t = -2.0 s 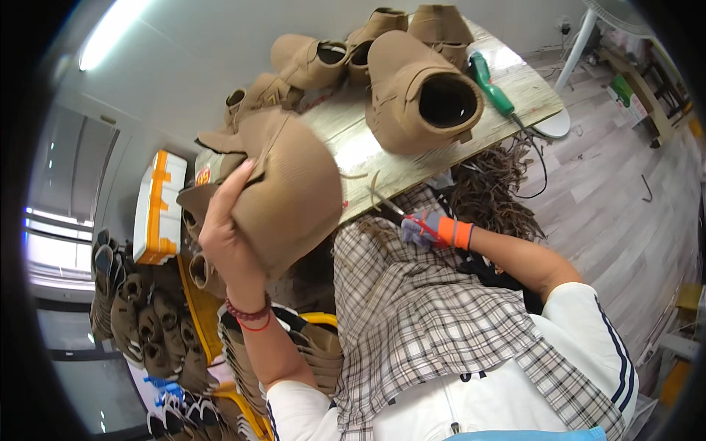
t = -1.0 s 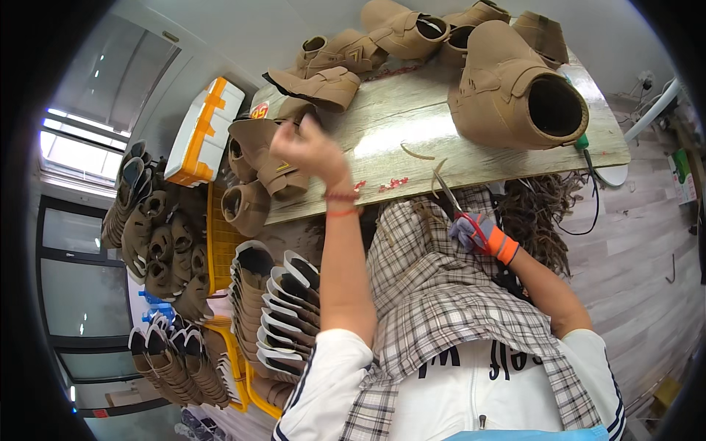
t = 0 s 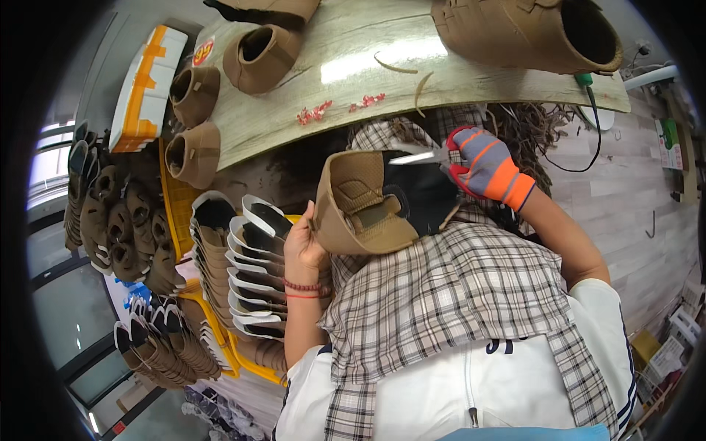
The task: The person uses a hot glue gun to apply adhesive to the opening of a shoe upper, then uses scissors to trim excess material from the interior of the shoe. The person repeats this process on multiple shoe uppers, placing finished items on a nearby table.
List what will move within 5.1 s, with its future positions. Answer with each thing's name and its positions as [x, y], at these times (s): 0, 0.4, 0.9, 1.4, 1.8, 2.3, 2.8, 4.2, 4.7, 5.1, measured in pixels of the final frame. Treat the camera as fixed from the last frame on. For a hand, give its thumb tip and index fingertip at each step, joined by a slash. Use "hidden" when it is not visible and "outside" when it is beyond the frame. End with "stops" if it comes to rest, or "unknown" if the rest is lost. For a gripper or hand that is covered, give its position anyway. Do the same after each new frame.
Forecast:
red-handled scissors: [439, 157] [423, 174] [420, 174] [415, 175] [415, 166] [417, 159] [420, 165] [414, 202] [378, 213] [399, 195]
brown shoe upper: [381, 202] [378, 200] [379, 201] [379, 204] [367, 198] [371, 197] [362, 203] stops
left hand: [311, 201]/[321, 193] [327, 213]/[330, 202] [330, 207]/[331, 201] [313, 215]/[326, 203] [301, 206]/[308, 192] [305, 211]/[313, 196] [295, 204]/[308, 190] [343, 242]/[335, 230] [341, 241]/[339, 228] [342, 242]/[341, 228]
right hand: [453, 166]/[453, 146] [438, 181]/[434, 162] [435, 182]/[432, 161] [431, 178]/[426, 160] [432, 174]/[429, 148] [433, 167]/[431, 143] [434, 179]/[435, 158] [431, 205]/[430, 188] [399, 207]/[401, 196] [413, 204]/[416, 181]

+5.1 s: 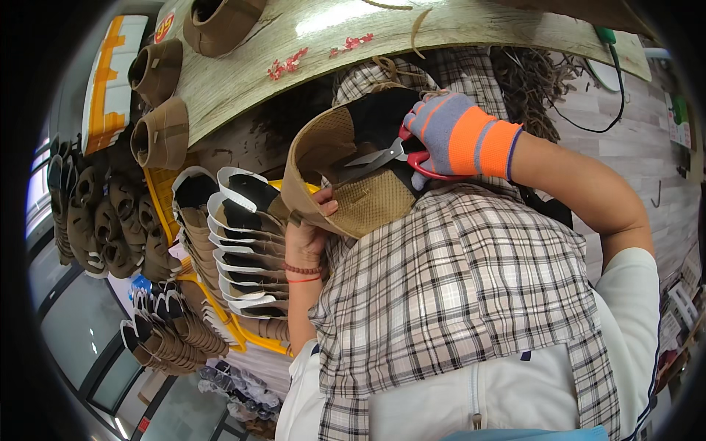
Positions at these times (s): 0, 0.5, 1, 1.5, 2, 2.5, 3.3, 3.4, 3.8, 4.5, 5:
red-handled scissors: [396, 150] [375, 170] [387, 156] [372, 138] [367, 152] [410, 143] [419, 133] [420, 140] [417, 150] [430, 142] [441, 117]
brown shoe upper: [353, 165] [351, 167] [352, 166] [345, 165] [343, 165] [355, 151] [359, 150] [358, 151] [357, 163] [351, 156] hidden
left hand: [333, 207]/[332, 190] [334, 206]/[333, 186] [329, 201]/[328, 184] [288, 159]/[289, 144] [284, 158]/[285, 143] [312, 140]/[310, 126] [316, 160]/[313, 145] [319, 177]/[319, 159] [337, 205]/[331, 171] [292, 170]/[299, 154] unknown
right hand: [414, 161]/[415, 133] [399, 184]/[412, 156] [397, 185]/[433, 155] [376, 152]/[415, 161] [363, 178]/[414, 161] [410, 124]/[446, 178] [426, 157]/[445, 140] [437, 172]/[450, 136] [435, 165]/[436, 135] [439, 171]/[443, 144] [441, 131]/[435, 137]

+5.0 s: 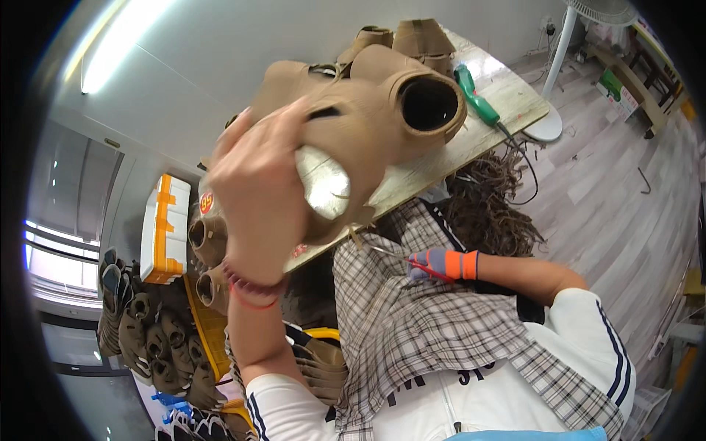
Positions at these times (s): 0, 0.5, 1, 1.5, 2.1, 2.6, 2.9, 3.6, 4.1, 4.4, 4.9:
red-handled scissors: [406, 259] [409, 258] [413, 254] [459, 208] [399, 264] [395, 263] [387, 268] [405, 290] [396, 298] [402, 288] [384, 293]
brown shoe upper: [325, 149] [417, 104] [423, 117] stops
brown shoe upper: [253, 211] [253, 211] [244, 219] [368, 250] [372, 292] [372, 292] [374, 291] [369, 303] stops
left hand: [282, 141]/[302, 108] [445, 77]/[453, 41] [266, 181]/[247, 182] [302, 267]/[305, 260] [316, 325]/[326, 310] [334, 301]/[329, 290] [332, 304]/[329, 293] [332, 326]/[332, 318] [349, 336]/[343, 328] stops
right hand: [407, 269]/[408, 275] [411, 272]/[416, 276] [418, 268]/[414, 273] [458, 223]/[441, 225] [413, 266]/[406, 251] [410, 263]/[404, 253] [400, 270]/[394, 256] [416, 300]/[414, 276] [407, 298]/[404, 284] [413, 293]/[410, 275] [398, 296]/[392, 282]

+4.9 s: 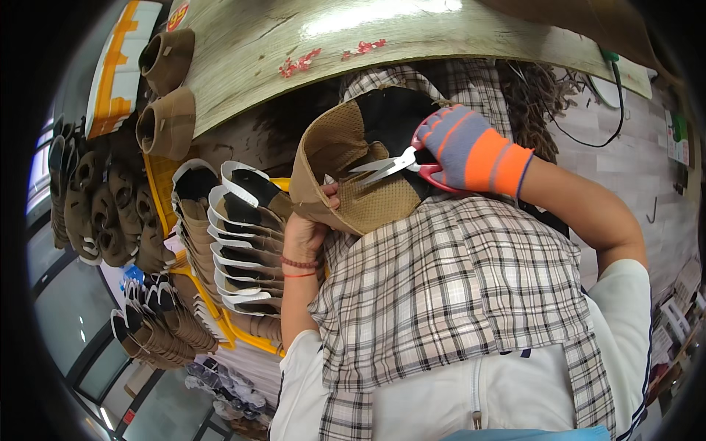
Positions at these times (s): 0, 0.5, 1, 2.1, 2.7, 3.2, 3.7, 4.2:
red-handled scissors: [407, 160] [386, 160] [420, 150] [386, 168] [390, 143] [386, 140] [379, 157] [423, 141]
left hand: [332, 200]/[331, 187] [332, 202]/[331, 188] [334, 203]/[334, 185] [335, 205]/[335, 186] [296, 163]/[298, 149] [289, 160]/[298, 146] [289, 156]/[300, 141] [317, 136]/[323, 123]
right hand: [426, 170]/[422, 148] [412, 164]/[414, 147] [439, 156]/[435, 135] [408, 179]/[416, 156] [395, 157]/[437, 168] [374, 156]/[433, 170] [376, 180]/[429, 171] [424, 127]/[453, 173]

